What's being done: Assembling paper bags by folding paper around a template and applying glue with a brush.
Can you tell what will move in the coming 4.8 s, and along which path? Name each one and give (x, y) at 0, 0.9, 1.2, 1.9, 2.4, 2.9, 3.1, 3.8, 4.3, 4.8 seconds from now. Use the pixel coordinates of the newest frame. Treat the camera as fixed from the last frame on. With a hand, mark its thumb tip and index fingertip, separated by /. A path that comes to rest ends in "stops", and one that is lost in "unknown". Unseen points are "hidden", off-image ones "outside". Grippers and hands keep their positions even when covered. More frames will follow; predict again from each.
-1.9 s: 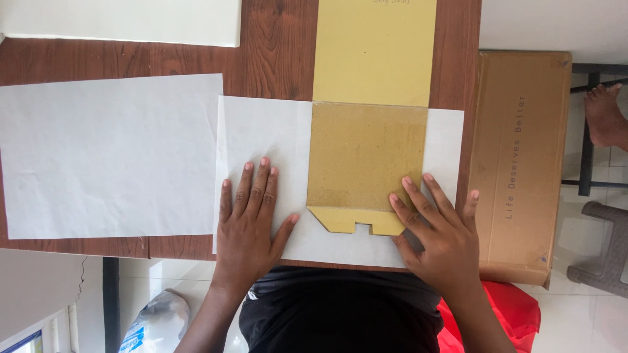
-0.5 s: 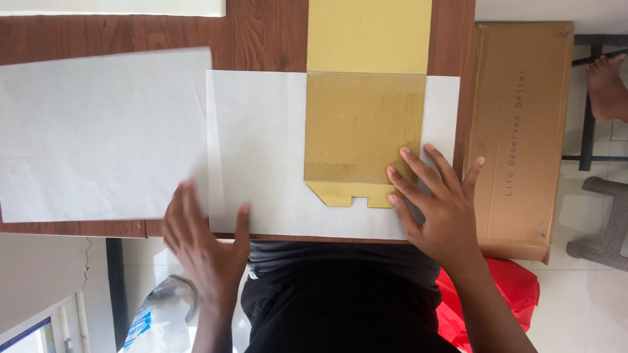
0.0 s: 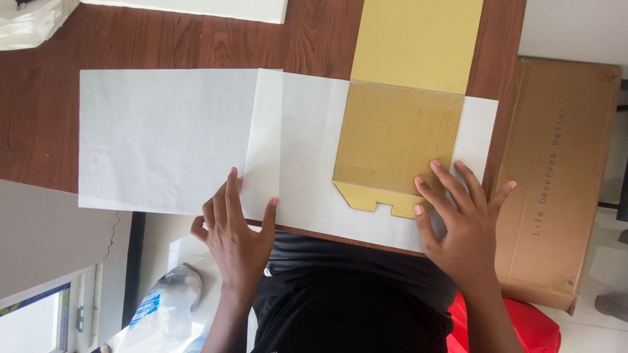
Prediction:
white paper sheet (bag blank): (358, 162) (399, 165) (398, 167) (404, 172) (403, 174) (403, 174) (404, 172) stops
left hand: (275, 199)/(234, 170) (390, 227)/(425, 224) (404, 223)/(444, 223) (365, 193)/(379, 167) (362, 166)/(366, 122) (356, 170)/(368, 110) (356, 172)/(367, 112) (352, 154)/(366, 114) (353, 166)/(369, 115) (355, 181)/(371, 115)
right hand: (421, 203)/(417, 185) (423, 212)/(420, 195) (444, 214)/(440, 171) (434, 205)/(421, 185) (427, 203)/(425, 183) (424, 203)/(422, 182) (436, 210)/(422, 182) (351, 231)/(330, 202) (352, 267)/(334, 229) (368, 277)/(354, 236)

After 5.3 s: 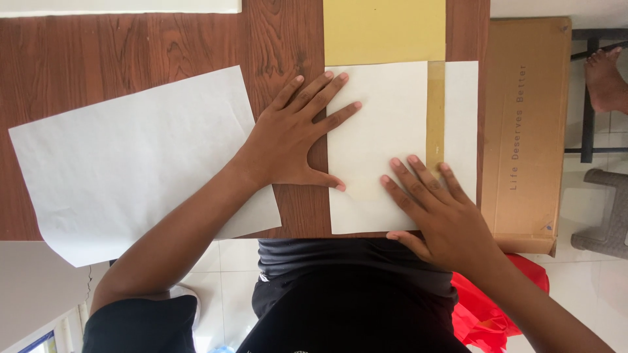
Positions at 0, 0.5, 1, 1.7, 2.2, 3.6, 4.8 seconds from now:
plain white paper sheet: (145, 167) (145, 167) (145, 167) (145, 167) (145, 167) (145, 167) (159, 189)
left hand: (348, 192)/(360, 102) (349, 184)/(360, 101) (352, 167)/(359, 103) (346, 186)/(360, 93) (343, 187)/(359, 95) (341, 183)/(357, 97) (350, 179)/(360, 104)
right hand: (385, 234)/(382, 178) (383, 157)/(383, 119) (393, 139)/(392, 104) (392, 186)/(393, 108) (390, 186)/(398, 107) (366, 282)/(327, 220) (384, 325)/(357, 267)

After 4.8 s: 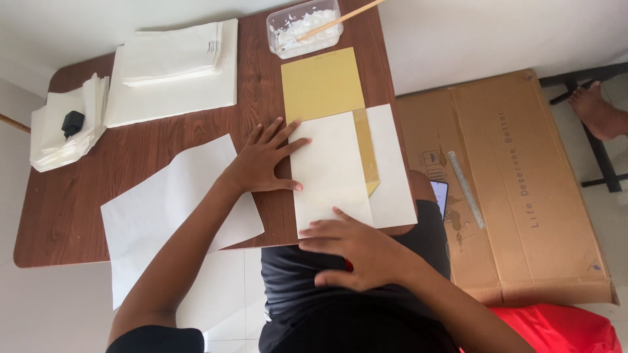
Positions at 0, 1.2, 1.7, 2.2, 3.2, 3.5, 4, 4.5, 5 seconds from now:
white paper sheet (bag blank): (348, 173) (340, 165) (337, 167) (335, 166) (339, 171) (339, 166) (337, 167) (332, 165) (331, 167)
plain white paper sheet: (179, 213) hidden (127, 223) (133, 199) (146, 193) stops
right hand: (316, 287)/(299, 247) (332, 180)/(336, 152) (328, 185)/(337, 153) (329, 187)/(333, 151) (392, 161)/(404, 165) (394, 194)/(403, 197) (377, 205)/(388, 196) (350, 189)/(370, 161) (370, 196)/(377, 171)

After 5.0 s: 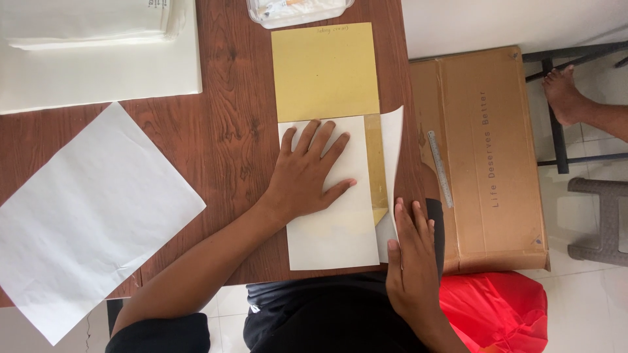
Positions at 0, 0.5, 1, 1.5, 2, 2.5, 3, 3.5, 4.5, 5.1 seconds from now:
long wooden glue brush: outside outside outside outside outside (430, 196) (428, 198) (417, 190) (428, 199) (398, 110)
left hand: (354, 179)/(343, 137) (352, 183)/(347, 138) (333, 168)/(332, 134) (334, 169)/(325, 142) (337, 171)/(326, 137) (347, 190)/(327, 130) (348, 191)/(328, 129) (349, 200)/(327, 130) (350, 210)/(328, 128) (352, 223)/(331, 128)
right hand: (393, 240)/(398, 204) (449, 60)/(437, 58) outside outside outside/(466, 8) (462, 213)/(460, 199) (455, 213)/(451, 199) (445, 207)/(437, 190) (442, 197)/(436, 200) (434, 85)/(428, 96)

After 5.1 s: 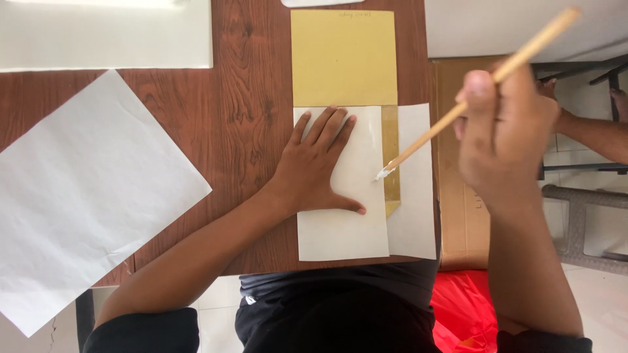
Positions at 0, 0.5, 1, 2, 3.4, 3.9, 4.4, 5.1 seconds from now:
long wooden glue brush: (476, 95) (504, 131) (479, 214) (489, 197) (446, 185) (492, 212) (489, 230) (483, 228)
right hand: (487, 77)/(470, 90) (503, 121)/(482, 127) (487, 222)/(463, 210) (492, 195)/(476, 187) (458, 200)/(453, 181) (517, 236)/(508, 216) (511, 243)/(496, 223) (510, 236)/(494, 223)

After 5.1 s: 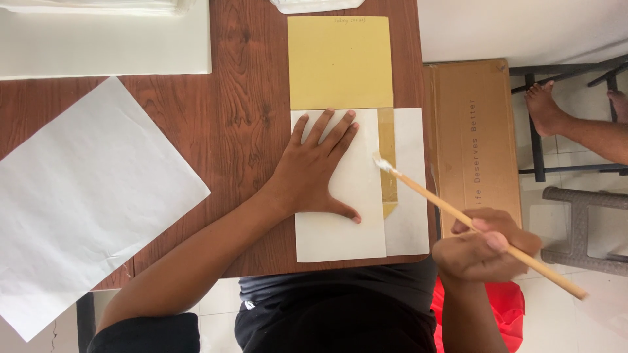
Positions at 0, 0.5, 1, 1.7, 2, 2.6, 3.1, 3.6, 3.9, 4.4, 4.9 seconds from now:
long wooden glue brush: (479, 227) (506, 265) (525, 184) outside outside outside (491, 16) (500, 262) (496, 280) (492, 280) (493, 270)
left hand: (360, 227)/(354, 124) (359, 226)/(353, 124) (358, 227)/(349, 128) (358, 226)/(346, 147) (356, 220)/(346, 146) (355, 221)/(350, 142) (356, 222)/(353, 134) stops
right hand: (506, 235)/(490, 223) (531, 267)/(507, 255) (626, 202)/(577, 197) outside outside outside (559, 15)/(533, 20) (540, 283)/(529, 266) (513, 285)/(508, 277) (531, 287)/(517, 285) (538, 285)/(518, 277)

